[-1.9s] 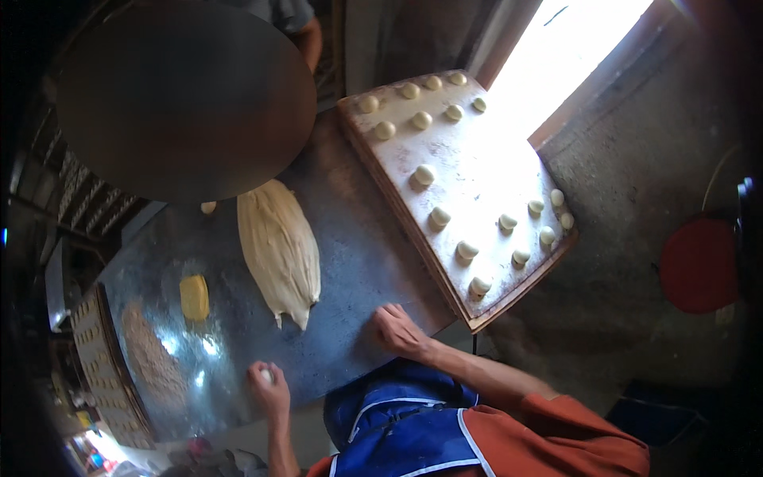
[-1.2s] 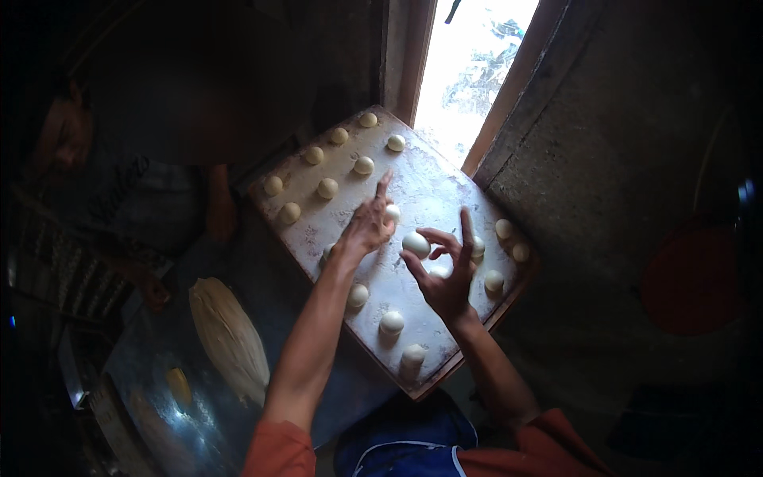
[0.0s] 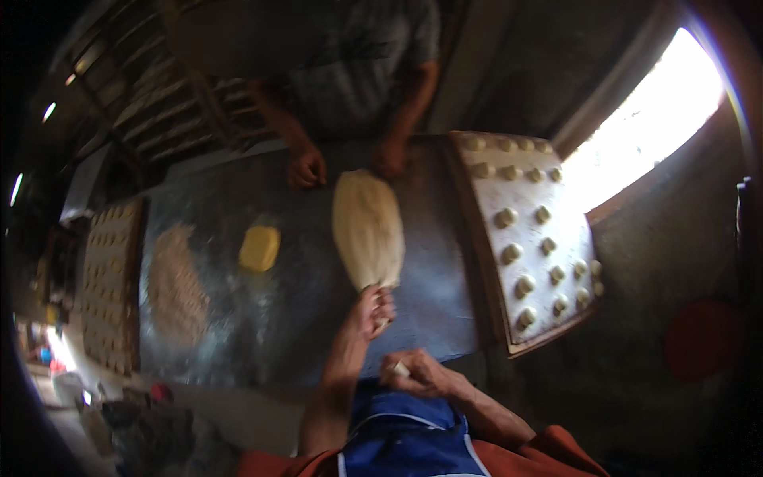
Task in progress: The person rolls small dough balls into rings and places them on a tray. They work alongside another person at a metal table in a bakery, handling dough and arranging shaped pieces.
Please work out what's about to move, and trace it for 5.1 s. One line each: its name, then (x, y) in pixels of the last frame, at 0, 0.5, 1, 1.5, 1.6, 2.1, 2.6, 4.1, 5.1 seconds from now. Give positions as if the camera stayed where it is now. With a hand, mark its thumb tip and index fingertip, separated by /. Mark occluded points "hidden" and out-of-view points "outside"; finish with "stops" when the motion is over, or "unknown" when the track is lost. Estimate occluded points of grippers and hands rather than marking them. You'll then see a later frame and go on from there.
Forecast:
large dough mass: (367, 229) (355, 239) (355, 239) (355, 239) (355, 239) (355, 239) (355, 239) (367, 226) (375, 238)
small dough ball: hidden (378, 382) (342, 345) (302, 302) (326, 329) (287, 306) (307, 336) (572, 228) (572, 228)
small dough ball: (401, 370) (347, 332) (419, 342) (431, 292) (414, 324) (434, 292) (455, 319) (584, 227) (584, 227)
left hand: (377, 284)/(379, 292) (383, 378)/(378, 374) (338, 333)/(327, 325) (317, 306)/(306, 305) (325, 315)/(316, 313) (299, 312)/(292, 309) (307, 340)/(305, 328) (377, 331)/(373, 322) (379, 375)/(375, 371)
right hand: (383, 368)/(379, 355) (337, 342)/(331, 336) (399, 339)/(404, 324) (407, 304)/(415, 293) (400, 318)/(409, 310) (414, 301)/(421, 297) (422, 323)/(426, 314) (364, 286)/(355, 297) (349, 320)/(353, 321)

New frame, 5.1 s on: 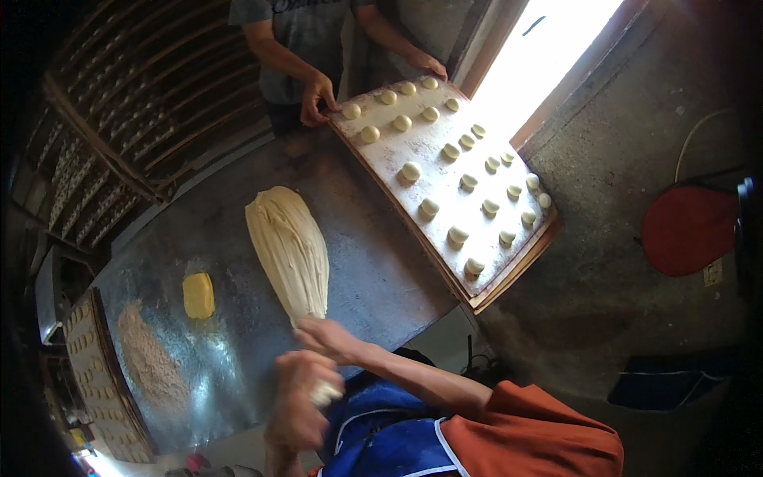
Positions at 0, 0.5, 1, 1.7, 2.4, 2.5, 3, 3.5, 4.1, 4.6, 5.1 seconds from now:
small dough ball: (324, 392) (287, 368) (254, 347) (267, 361) (455, 241) stops
small dough ball: hidden (368, 355) (366, 305) (376, 320) (501, 295) (478, 275) stops
small dough ball: hidden hidden hidden hidden hidden hidden hidden hidden hidden (259, 350) (379, 332)
left hand: (330, 394)/(331, 386) (283, 354)/(269, 353) (269, 343)/(258, 344) (272, 353)/(263, 352) (451, 256)/(454, 215) (446, 256)/(437, 216) (398, 208)/(366, 199) (302, 319)/(276, 297) (298, 328)/(309, 323) (318, 336)/(319, 330) (286, 371)/(275, 365)
right hand: (298, 340)/(304, 339) (354, 346)/(356, 338) (356, 316)/(365, 299) (372, 308)/(377, 303) (479, 306)/(533, 263) (473, 303)/(523, 260) (473, 305)/(505, 260) (460, 308)/(467, 273) (311, 323)/(318, 325) (267, 357)/(242, 317) (373, 323)/(366, 293)

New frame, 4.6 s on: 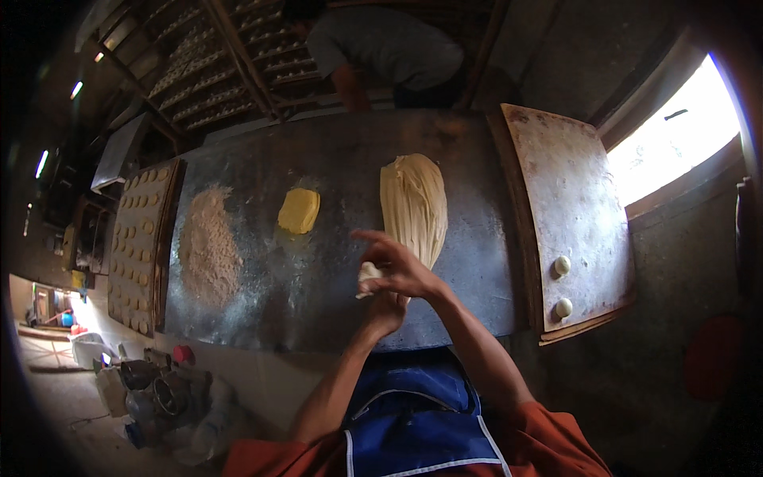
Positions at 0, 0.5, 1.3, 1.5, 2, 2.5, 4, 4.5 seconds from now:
small dough ball: hidden (346, 321) (360, 283) (359, 313) (353, 292) (326, 318) (594, 268) (594, 268)
small dough ball: (368, 277) (467, 322) (466, 279) (471, 320) (456, 288) (481, 301) (591, 306) (591, 306)
left hand: (411, 293)/(412, 290) (361, 310)/(355, 300) (376, 284)/(367, 281) (374, 302)/(364, 298) (361, 286)/(353, 282) (333, 324)/(341, 312) (425, 286)/(443, 294) (436, 264)/(441, 275)
right hand: (368, 286)/(363, 241) (461, 307)/(470, 278) (452, 285)/(468, 271) (456, 317)/(466, 300) (453, 290)/(463, 284) (475, 302)/(480, 301) (444, 304)/(448, 290) (442, 326)/(445, 329)

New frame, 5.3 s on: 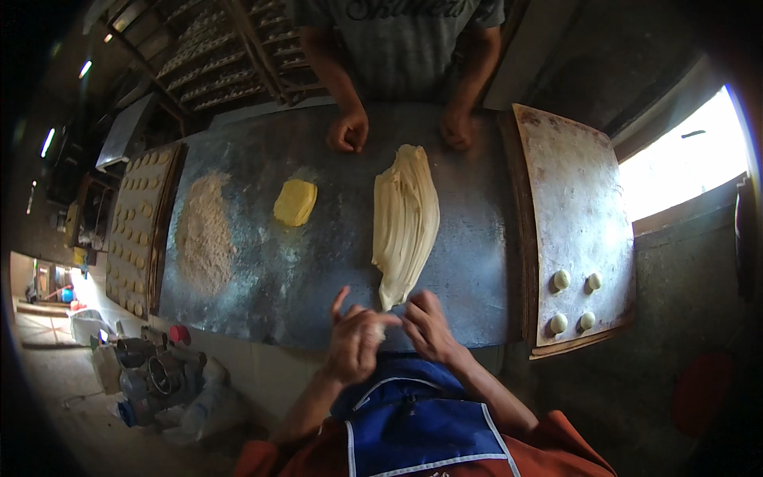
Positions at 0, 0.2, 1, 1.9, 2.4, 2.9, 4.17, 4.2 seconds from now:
small dough ball: (376, 335) (309, 309) (335, 275) (313, 298) (367, 282) (618, 282) stops
small dough ball: (414, 320) (465, 315) (454, 280) (477, 299) (468, 312) (620, 315) (610, 314) (610, 314)
left hand: (387, 342)/(391, 331) (331, 298)/(320, 282) (345, 273)/(334, 269) (331, 291)/(325, 286) (369, 303)/(384, 296) (607, 287)/(633, 274) (413, 266)/(419, 275) (412, 268)/(417, 277)
right hand: (403, 323)/(403, 318) (454, 310)/(462, 294) (444, 287)/(458, 277) (470, 292)/(475, 290) (470, 315)/(475, 307) (617, 320)/(652, 327) (413, 371)/(408, 356) (415, 374)/(408, 351)

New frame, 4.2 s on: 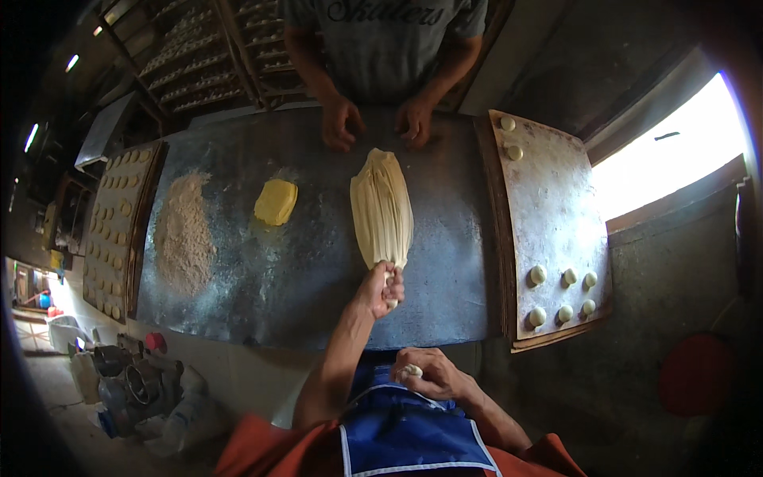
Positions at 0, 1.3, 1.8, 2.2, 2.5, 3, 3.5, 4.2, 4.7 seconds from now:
large dough mass: (381, 209) (383, 218) (383, 218) (383, 218) (383, 218) (383, 218) (383, 218) (383, 218) (384, 228)
small dough ball: hidden (313, 279) (323, 282) (317, 306) (321, 310) (291, 308) (618, 269) (609, 279) (609, 279)
small dough ball: (411, 372) (445, 296) (419, 291) (439, 315) (428, 310) (453, 301) (610, 313) (607, 307) (607, 307)
left hand: (394, 263)/(399, 271) (323, 278)/(312, 271) (332, 272)/(321, 269) (322, 290)/(315, 288) (323, 296)/(318, 293) (301, 316)/(304, 302) (606, 273)/(637, 252) (367, 286)/(360, 273) (393, 288)/(408, 294)
right hand: (400, 363)/(393, 339) (431, 291)/(441, 282) (405, 285)/(425, 270) (430, 309)/(440, 296) (421, 298)/(432, 292) (450, 297)/(458, 292) (612, 311)/(635, 310) (430, 303)/(439, 264) (414, 305)/(416, 294)

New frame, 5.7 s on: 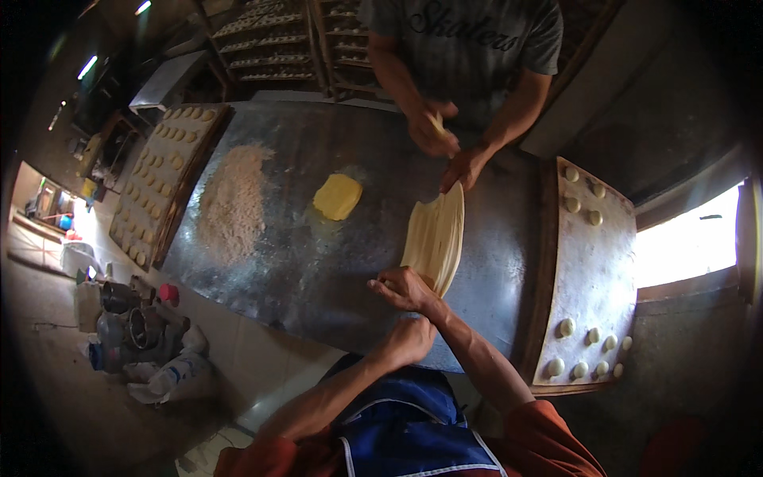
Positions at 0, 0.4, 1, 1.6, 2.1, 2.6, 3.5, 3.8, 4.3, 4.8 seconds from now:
small dough ball: hidden (349, 334) (371, 301) (349, 278) (340, 311) (579, 245) (575, 251) stops
small dough ball: (379, 283) (460, 352) (436, 319) (469, 306) (476, 343) (581, 306) (571, 289) stops
small dough ball: hidden hidden hidden hidden hidden hidden hidden (427, 354) (370, 296) (449, 306)
small dough ball: hidden hidden hidden hidden hidden hidden hidden hidden (429, 369) (361, 277)
left hand: (442, 335)/(431, 338) (363, 328)/(359, 311) (382, 294)/(368, 287) (364, 279)/(355, 275) (345, 314)/(347, 305) (568, 256)/(596, 228) (416, 324)/(417, 317) (430, 284)/(436, 294) (430, 367)/(423, 365) (373, 276)/(362, 265)
right hand: (371, 289)/(379, 287) (449, 347)/(457, 330) (434, 310)/(451, 302) (462, 307)/(474, 302) (470, 339)/(476, 337) (578, 307)/(623, 299) (417, 284)/(408, 294) (417, 368)/(419, 366) (372, 285)/(369, 300) (436, 307)/(458, 290)

